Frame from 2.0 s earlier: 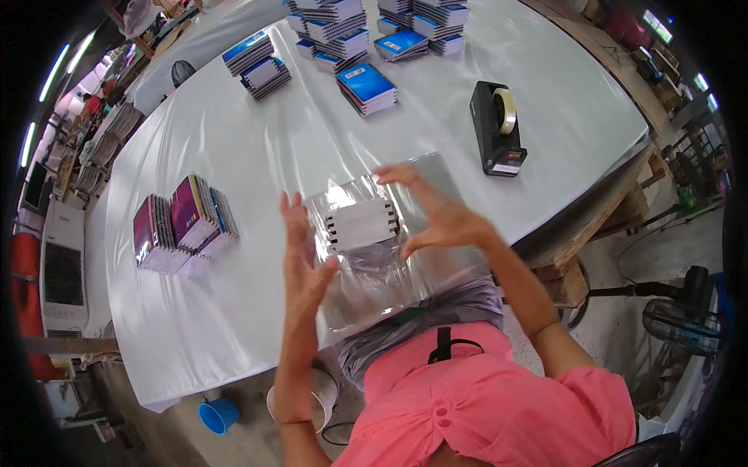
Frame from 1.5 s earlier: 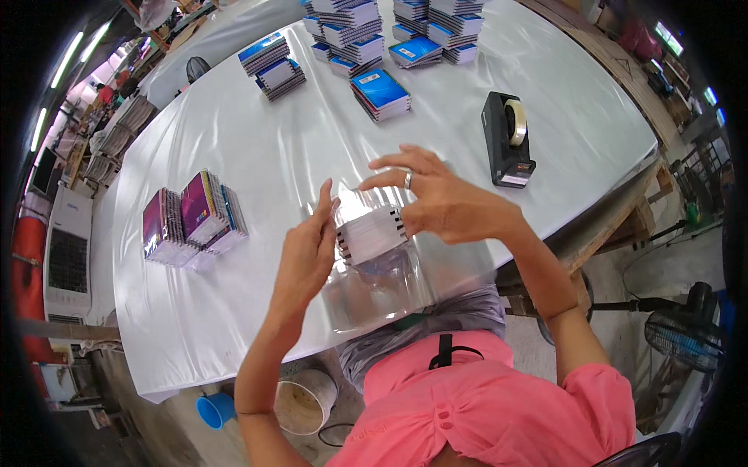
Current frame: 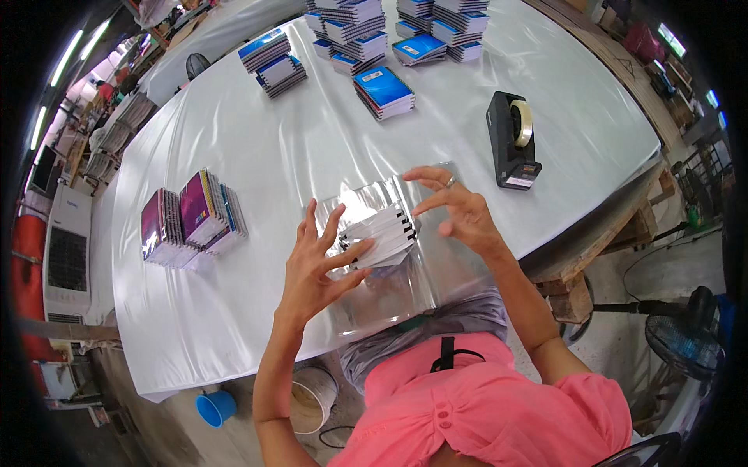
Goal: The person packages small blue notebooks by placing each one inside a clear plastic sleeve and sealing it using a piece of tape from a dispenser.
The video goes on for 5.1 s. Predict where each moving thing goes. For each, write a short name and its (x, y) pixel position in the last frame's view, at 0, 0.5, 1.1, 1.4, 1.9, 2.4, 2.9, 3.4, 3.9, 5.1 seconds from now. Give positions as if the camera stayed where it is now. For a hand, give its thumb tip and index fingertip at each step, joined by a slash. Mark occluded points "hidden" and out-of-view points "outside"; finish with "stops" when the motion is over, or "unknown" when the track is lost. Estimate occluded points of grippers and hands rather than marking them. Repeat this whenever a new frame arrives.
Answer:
piece of clear tape: hidden hidden hidden hidden hidden hidden hidden hidden (528, 152) (399, 258)
left hand: (365, 271)/(370, 244) (361, 275)/(368, 245) (364, 265)/(371, 241) (369, 255)/(369, 229) (368, 245)/(370, 223) (366, 251)/(376, 223) (364, 250)/(382, 219) (368, 278)/(378, 227) (369, 273)/(382, 226) (380, 271)/(384, 225)
right hand: (431, 241)/(419, 214) (432, 195)/(423, 171) (398, 256)/(389, 238) (390, 242)/(387, 232) (384, 227)/(389, 211) (392, 243)/(376, 229) (409, 265)/(381, 235) (411, 261)/(398, 234) (526, 149)/(527, 158) (400, 258)/(408, 275)

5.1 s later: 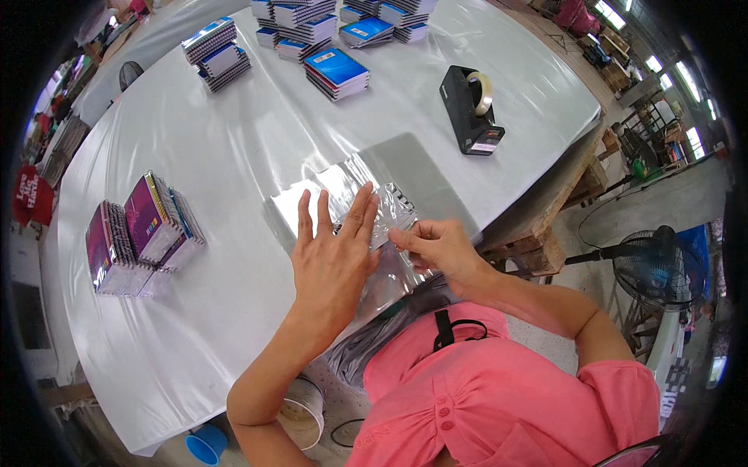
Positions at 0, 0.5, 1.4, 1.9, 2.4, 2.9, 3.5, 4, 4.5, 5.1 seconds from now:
plastic-wrapped bundle of purple notebooks: (374, 228) (373, 218) (163, 176) (134, 189) (141, 203) stops
stack of blue spiral notebooks: (338, 72) (338, 72) (338, 72) (338, 72) (347, 74) (332, 76) (334, 100) (362, 200) (363, 212) (367, 218)
left hand: (370, 250)/(369, 199) (393, 229)/(353, 169) (181, 228)/(176, 159) (189, 229)/(160, 178) (343, 84)/(314, 87) (326, 87)/(320, 81) (339, 115)/(306, 83) (355, 197)/(338, 194) (358, 214)/(333, 200) (345, 231)/(321, 213)
right hand: (392, 232)/(400, 249) (386, 238)/(389, 251) (403, 266)/(408, 266) (421, 232)/(419, 231) (350, 57)/(369, 61) (330, 65)/(345, 75) (338, 129)/(339, 85) (372, 200)/(366, 199) (378, 212)/(390, 191) (416, 207)/(411, 196)

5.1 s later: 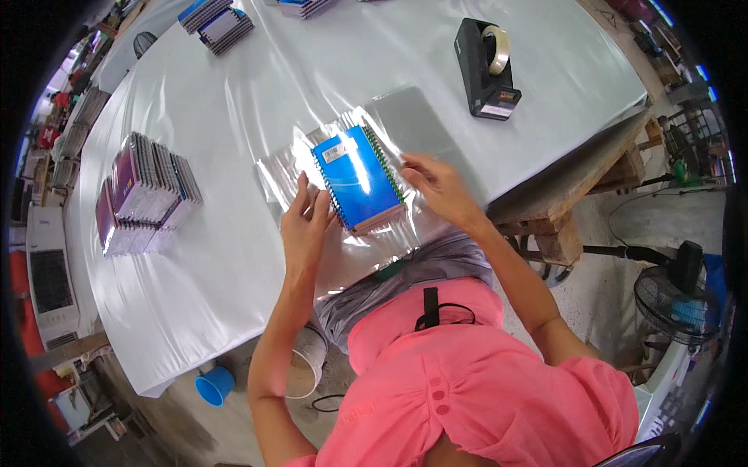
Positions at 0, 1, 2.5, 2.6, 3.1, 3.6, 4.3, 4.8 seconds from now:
clear plastic wrapping sheet: (367, 189) (369, 184) (342, 199) (343, 199) (331, 201) (328, 204) (350, 193) (364, 187)
left hand: (327, 193)/(310, 173) (307, 233)/(301, 208) (334, 172)/(304, 157) (333, 171)/(310, 158) (323, 224)/(315, 199) (338, 273)/(279, 249) (330, 207)/(359, 151) (336, 183)/(364, 161)
right hand: (407, 171)/(407, 158) (464, 161)/(468, 157) (396, 196)/(371, 197) (395, 196)/(370, 195) (389, 203)/(367, 199) (376, 215)/(361, 202) (351, 203)/(361, 200) (404, 182)/(379, 182)

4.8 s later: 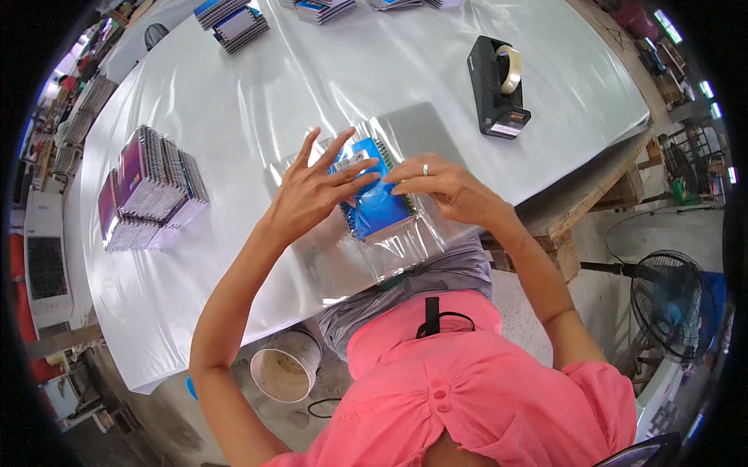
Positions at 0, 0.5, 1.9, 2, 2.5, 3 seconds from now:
piece of clear tape: hidden hidden hidden hidden (509, 95) (525, 135)
left hand: (347, 194)/(376, 175) (360, 192)/(384, 168) (359, 189)/(386, 124) (360, 188)/(389, 117) (360, 181)/(397, 111) (363, 186)/(388, 108)
right hand: (414, 197)/(391, 196) (412, 207)/(378, 212) (418, 194)/(388, 194) (443, 168)/(427, 158) (510, 95)/(509, 100) (513, 137)/(519, 141)

